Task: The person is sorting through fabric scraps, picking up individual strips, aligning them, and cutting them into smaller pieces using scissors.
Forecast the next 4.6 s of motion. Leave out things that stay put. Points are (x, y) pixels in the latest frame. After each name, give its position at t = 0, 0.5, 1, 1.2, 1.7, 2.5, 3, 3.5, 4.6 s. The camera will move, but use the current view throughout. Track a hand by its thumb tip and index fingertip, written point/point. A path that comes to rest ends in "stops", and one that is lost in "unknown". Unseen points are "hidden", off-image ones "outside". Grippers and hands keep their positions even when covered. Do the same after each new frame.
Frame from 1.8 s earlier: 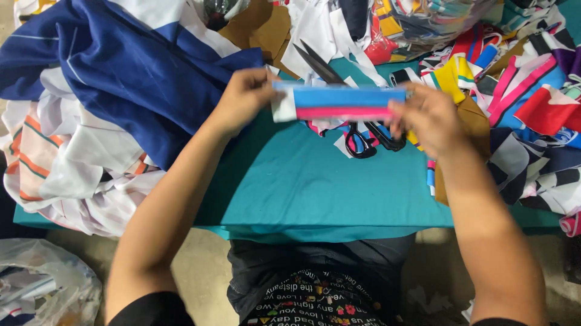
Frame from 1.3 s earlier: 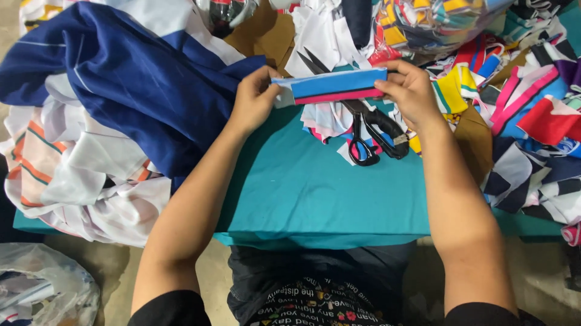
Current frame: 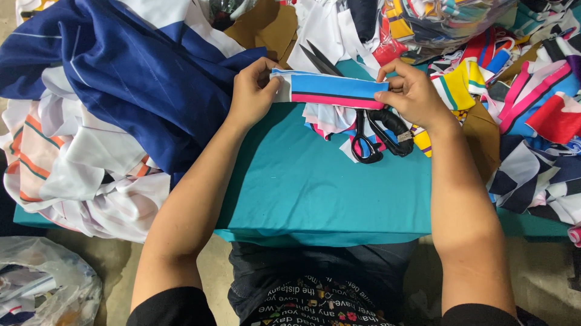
left hand: (278, 75)/(282, 75) (277, 75)/(282, 75) (278, 74)/(281, 75) (278, 73)/(281, 75) (275, 74)/(281, 75) (284, 77)/(289, 76) (285, 92)/(299, 84) (299, 104)/(297, 79) (294, 82)/(292, 86)
right hand: (376, 95)/(381, 83) (377, 94)/(377, 84) (378, 98)/(374, 92) (379, 99)/(375, 95) (373, 97)/(380, 97) (378, 83)/(381, 76) (379, 85)/(378, 82) (378, 87)/(376, 81) (382, 82)/(381, 78)

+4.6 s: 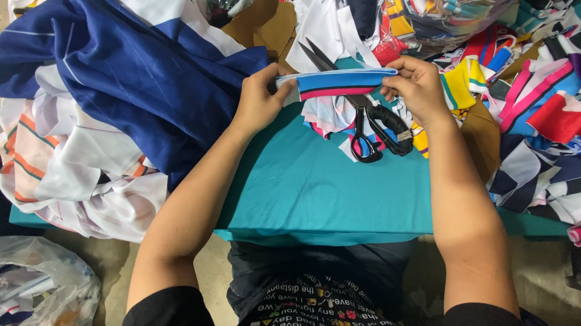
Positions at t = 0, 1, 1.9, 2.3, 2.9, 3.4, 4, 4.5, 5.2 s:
blue and pink striped fabric strip: (337, 82) (351, 94) (353, 95) (351, 94) (347, 91) (350, 88) (334, 93) (313, 96) (324, 99)
left hand: (294, 79)/(292, 84) (306, 96)/(309, 105) (317, 118)/(320, 98) (314, 107)/(306, 92) (312, 95)/(308, 94) (307, 91)/(301, 101) (307, 90)/(306, 97) (306, 92)/(309, 100) (319, 109)/(321, 106)
right hand: (383, 80)/(381, 75) (396, 79)/(396, 77) (395, 78)/(394, 76) (393, 78)/(393, 75) (391, 77)/(393, 73) (395, 72)/(398, 69) (349, 78)/(351, 72) (318, 98)/(317, 92) (335, 115)/(314, 76)

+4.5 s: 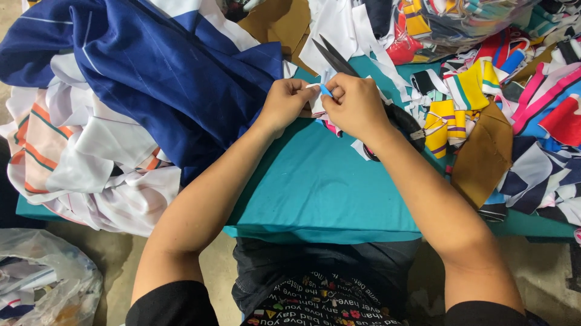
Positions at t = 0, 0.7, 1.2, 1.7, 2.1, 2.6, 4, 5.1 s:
blue and pink striped fabric strip: (324, 93) (338, 96) (336, 106) (333, 107) (331, 103) (329, 112) (327, 103) (326, 103)
left hand: (317, 89)/(320, 97) (332, 106)/(334, 103) (328, 106)/(332, 98) (318, 106)/(324, 99) (318, 98)/(319, 86) (317, 104)/(317, 99) (312, 104)/(318, 84) (311, 99)/(313, 92)
right hand: (330, 95)/(328, 89) (348, 113)/(329, 73) (335, 108)/(333, 104) (336, 106)/(333, 101) (332, 106)/(334, 100) (329, 116)/(332, 117) (334, 105)/(333, 100) (333, 107)/(334, 102)

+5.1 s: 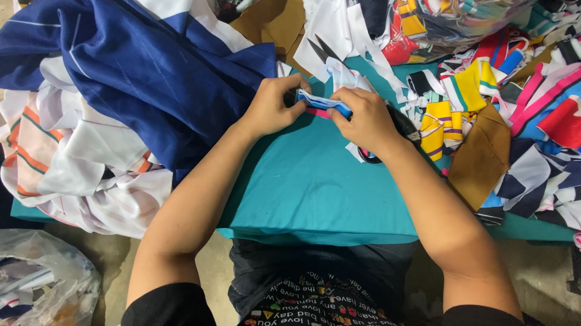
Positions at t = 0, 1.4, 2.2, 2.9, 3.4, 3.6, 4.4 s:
blue and pink striped fabric strip: (322, 104) (328, 115) (328, 116) (323, 117) (314, 121) (317, 117) (323, 114)
left hand: (307, 100)/(309, 93) (319, 122)/(324, 121) (320, 120)/(326, 111) (318, 114)/(319, 108) (322, 102)/(321, 109) (315, 112)/(314, 106) (317, 116)/(320, 106)
right hand: (329, 108)/(331, 102) (336, 101)/(335, 100) (331, 101)/(333, 98) (321, 113)/(324, 108) (319, 117)/(320, 114) (330, 109)/(326, 101) (331, 114)/(327, 107)

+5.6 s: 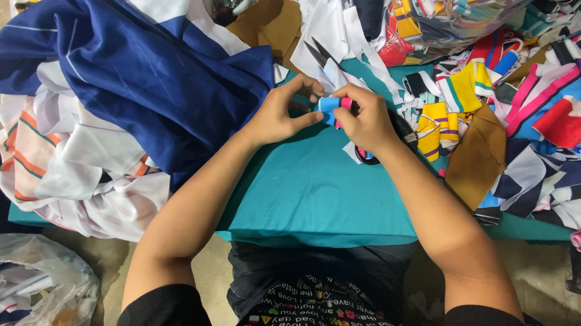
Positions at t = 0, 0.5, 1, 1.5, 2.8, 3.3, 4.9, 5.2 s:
blue and pink striped fabric strip: (333, 110) (323, 108) (322, 107) (326, 106) (323, 110) (321, 110) hidden hidden
left hand: (323, 117)/(323, 92) (315, 106)/(319, 100) (319, 109)/(320, 101) (322, 115)/(324, 106) (316, 99)/(321, 97) (317, 112)/(317, 98) (341, 98)/(345, 91) (339, 97)/(346, 91)
right hand: (335, 109)/(329, 102) (329, 111)/(324, 102) (325, 114)/(321, 105) (328, 108)/(323, 99) (330, 105)/(317, 96) (329, 116)/(316, 103) unknown

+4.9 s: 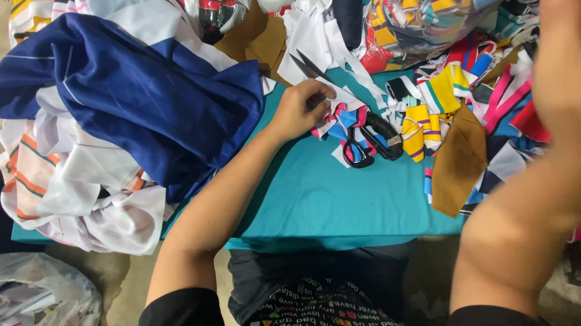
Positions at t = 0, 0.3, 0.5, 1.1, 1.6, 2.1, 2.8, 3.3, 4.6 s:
pale blue and pink fabric scrap: (341, 96) (341, 96) (341, 96) (341, 96) (331, 95) (330, 97) (315, 95) (315, 91) (323, 91)
left hand: (328, 102)/(332, 95) (327, 102)/(333, 96) (324, 99)/(333, 94) (329, 121)/(334, 110) (331, 121)/(333, 113) (331, 113)/(333, 111) (329, 113)/(332, 113) (330, 111)/(330, 111) (333, 120)/(333, 92)

